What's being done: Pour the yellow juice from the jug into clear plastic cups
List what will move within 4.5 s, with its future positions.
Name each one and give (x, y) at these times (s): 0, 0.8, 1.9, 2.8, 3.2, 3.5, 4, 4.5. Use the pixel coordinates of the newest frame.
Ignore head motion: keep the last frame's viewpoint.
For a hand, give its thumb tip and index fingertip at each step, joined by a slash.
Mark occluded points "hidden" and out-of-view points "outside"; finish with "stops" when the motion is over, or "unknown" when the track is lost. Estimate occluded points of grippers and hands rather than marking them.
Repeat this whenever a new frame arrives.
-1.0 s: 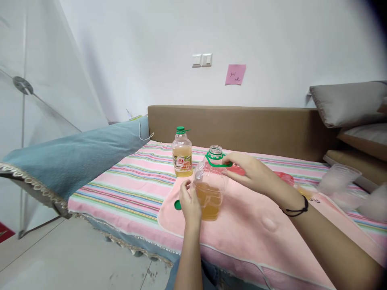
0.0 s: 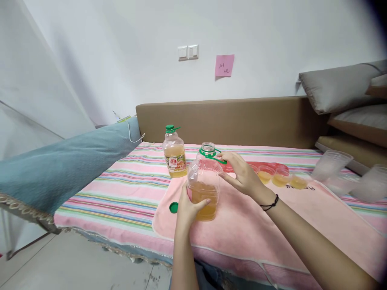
clear juice jug with pink label and green handle: (204, 184) (205, 183) (207, 183) (384, 251) outside outside outside outside
left hand: (210, 199)/(194, 178) (203, 196)/(194, 172) (204, 193)/(198, 173) (355, 289)/(327, 217) outside outside outside outside

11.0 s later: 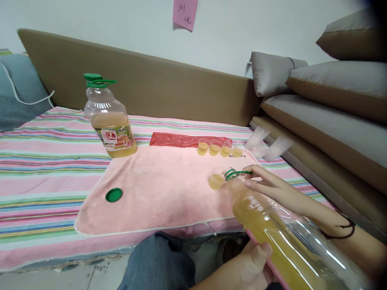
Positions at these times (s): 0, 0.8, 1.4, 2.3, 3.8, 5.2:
clear juice jug with pink label and green handle: (280, 234) (278, 233) (275, 233) (257, 198) (131, 158) (129, 149)
left hand: (265, 248)/(288, 236) (262, 245)/(283, 232) (262, 242)/(272, 224) (247, 238)/(231, 180) (149, 164)/(107, 161) (211, 182)/(208, 172)
right hand: (245, 181)/(244, 181) (243, 180)/(240, 177) (244, 176)/(238, 170) (303, 183)/(301, 148) (179, 137)/(179, 116) (221, 182)/(219, 173)

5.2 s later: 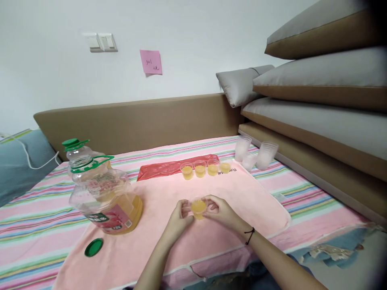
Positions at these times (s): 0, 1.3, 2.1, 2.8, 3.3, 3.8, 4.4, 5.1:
small clear plastic cup: (198, 208) (209, 201) (239, 169) (239, 165) stops
left hand: (194, 215)/(191, 202) (209, 210)/(203, 194) (205, 222)/(211, 217) (203, 221)/(210, 215) (203, 222)/(211, 214) (203, 223)/(210, 214) (203, 219)/(210, 214) (203, 220)/(210, 214)
right hand: (203, 213)/(202, 202) (210, 206)/(211, 190) (238, 166)/(241, 162) (236, 163)/(242, 159) (236, 167)/(241, 159) (235, 168)/(241, 164) (253, 169)/(253, 165) (256, 156)/(252, 158)

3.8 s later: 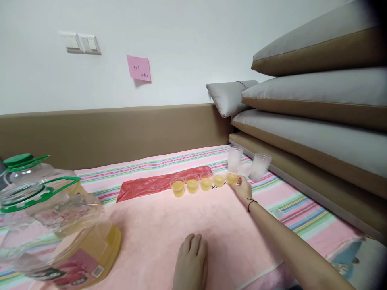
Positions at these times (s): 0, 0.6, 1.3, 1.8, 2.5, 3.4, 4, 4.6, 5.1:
small clear plastic cup: hidden hidden hidden (245, 166) (221, 195) (195, 239) stops
left hand: (198, 256)/(206, 243) (198, 251)/(206, 243) (199, 253)/(207, 243) (200, 253)/(208, 245) (199, 255)/(203, 236) (202, 251)/(183, 221) (200, 261)/(186, 225) (175, 237)/(174, 217) (181, 206)/(177, 198)
right hand: (229, 183)/(235, 178) (248, 183)/(247, 178) (251, 169)/(246, 171) (253, 163)/(251, 165) (232, 196)/(230, 200) (207, 246)/(204, 234) (210, 248)/(204, 243) (221, 236)/(212, 230) (215, 227)/(211, 224)

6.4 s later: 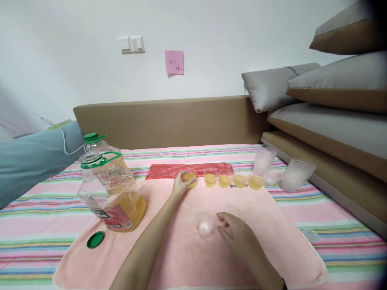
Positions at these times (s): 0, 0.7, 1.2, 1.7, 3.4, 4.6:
right hand: (222, 226)/(217, 216) (223, 226)/(218, 216) (225, 223)/(220, 215) (219, 186)/(214, 178) (225, 179)/(219, 172) (223, 182)/(212, 168)

